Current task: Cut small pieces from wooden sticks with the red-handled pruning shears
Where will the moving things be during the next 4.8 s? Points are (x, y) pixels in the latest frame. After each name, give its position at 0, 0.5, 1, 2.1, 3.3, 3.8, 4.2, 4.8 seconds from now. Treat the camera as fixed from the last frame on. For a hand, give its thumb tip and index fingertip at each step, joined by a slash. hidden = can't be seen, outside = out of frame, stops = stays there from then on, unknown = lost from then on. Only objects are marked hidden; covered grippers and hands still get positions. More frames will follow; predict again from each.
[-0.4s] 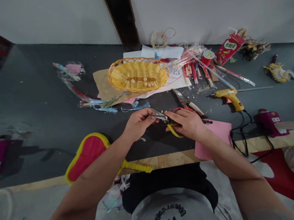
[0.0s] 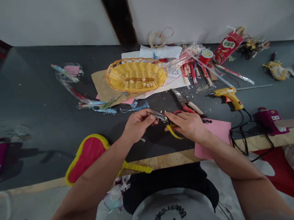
scissors with yellow and red handles: (167, 120) (181, 105) (181, 103) (184, 101) (204, 100) stops
red-handled pruning shears: (184, 101) (184, 101) (184, 101) hidden (182, 103) (202, 82) (181, 104) (172, 107)
small wooden stick piece: hidden hidden hidden (162, 111) (158, 108) (154, 107) (152, 107) (149, 105)
left hand: (158, 116)/(156, 118) (155, 114)/(155, 115) (153, 114)/(156, 114) (161, 108)/(160, 108) (160, 108)/(156, 109) (156, 110)/(153, 106) (154, 108)/(152, 107) (152, 106)/(149, 107)
right hand: (166, 127)/(164, 114) (174, 114)/(175, 100) (175, 112)/(176, 100) (179, 107)/(180, 96) (185, 110)/(187, 110) (195, 106)/(196, 94) (184, 115)/(178, 110) (181, 118)/(172, 114)

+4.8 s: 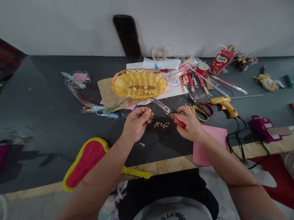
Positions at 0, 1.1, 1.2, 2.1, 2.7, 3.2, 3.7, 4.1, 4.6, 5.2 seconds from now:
red-handled pruning shears: (171, 114) (178, 110) (182, 108) (179, 110) (168, 118) (167, 118) (166, 118) (167, 121) stops
small wooden stick piece: (151, 111) (153, 111) (157, 115) (153, 111) (150, 108) (151, 108) (152, 109) (154, 110) (153, 112) (152, 113)
left hand: (153, 112)/(150, 112) (155, 112)/(153, 114) (157, 115)/(156, 116) (155, 122)/(155, 124) (151, 111)/(148, 109) (154, 113)/(149, 111) (154, 112)/(149, 111) (157, 114)/(152, 112) (155, 115)/(153, 114) (154, 117)/(153, 115)
right hand: (180, 124)/(171, 120) (182, 121)/(174, 113) (184, 118)/(175, 110) (182, 120)/(174, 112) (179, 126)/(169, 121) (178, 126)/(168, 122) (177, 127)/(168, 122) (175, 127)/(168, 111) stops

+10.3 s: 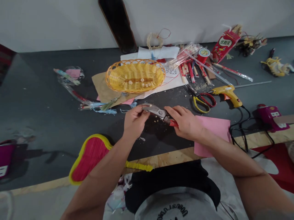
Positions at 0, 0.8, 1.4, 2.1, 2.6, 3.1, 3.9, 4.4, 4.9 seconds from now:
right hand: (175, 122)/(163, 108) (174, 122)/(163, 107) (175, 121)/(163, 105) (174, 121)/(163, 108) (174, 120)/(165, 106) (175, 120)/(167, 116) (175, 122)/(165, 111) (172, 122)/(161, 108) (173, 121)/(161, 107)

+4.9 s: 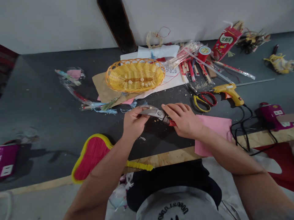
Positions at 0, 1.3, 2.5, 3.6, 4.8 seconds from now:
red-handled pruning shears: (164, 117) (166, 116) (165, 117) (177, 100) (174, 99)
small wooden stick piece: (151, 108) (151, 108) (151, 108) (150, 105) (146, 101)
left hand: (150, 113)/(153, 111) (152, 114)/(153, 113) (152, 113)/(154, 114) (151, 106)/(151, 106) (148, 103)/(148, 102)
right hand: (173, 121)/(162, 106) (176, 122)/(166, 116) (173, 121)/(162, 108) (177, 101)/(175, 95) (167, 115)/(166, 116)

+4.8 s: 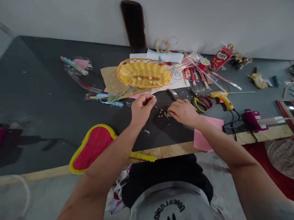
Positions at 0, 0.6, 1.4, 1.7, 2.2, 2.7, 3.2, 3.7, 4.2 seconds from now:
red-handled pruning shears: (177, 98) (180, 103) (203, 84) (184, 100) (172, 109) (172, 110) stops
small wooden stick piece: (154, 97) (157, 99) (158, 100) (157, 99) (159, 99) (160, 101) (160, 102) stops
left hand: (157, 99)/(155, 98) (158, 100)/(156, 99) (161, 101)/(157, 102) (160, 100)/(158, 101) (162, 102)/(159, 101) (161, 105)/(160, 103) (162, 105)/(160, 104) (163, 108)/(162, 107) (164, 106)/(161, 105)
right hand: (170, 112)/(169, 113) (181, 108)/(185, 106) (197, 94)/(196, 95) (186, 105)/(181, 103) (177, 113)/(173, 109) (176, 113)/(172, 111) (179, 114)/(173, 108) (178, 117)/(170, 105) (179, 115)/(171, 104)

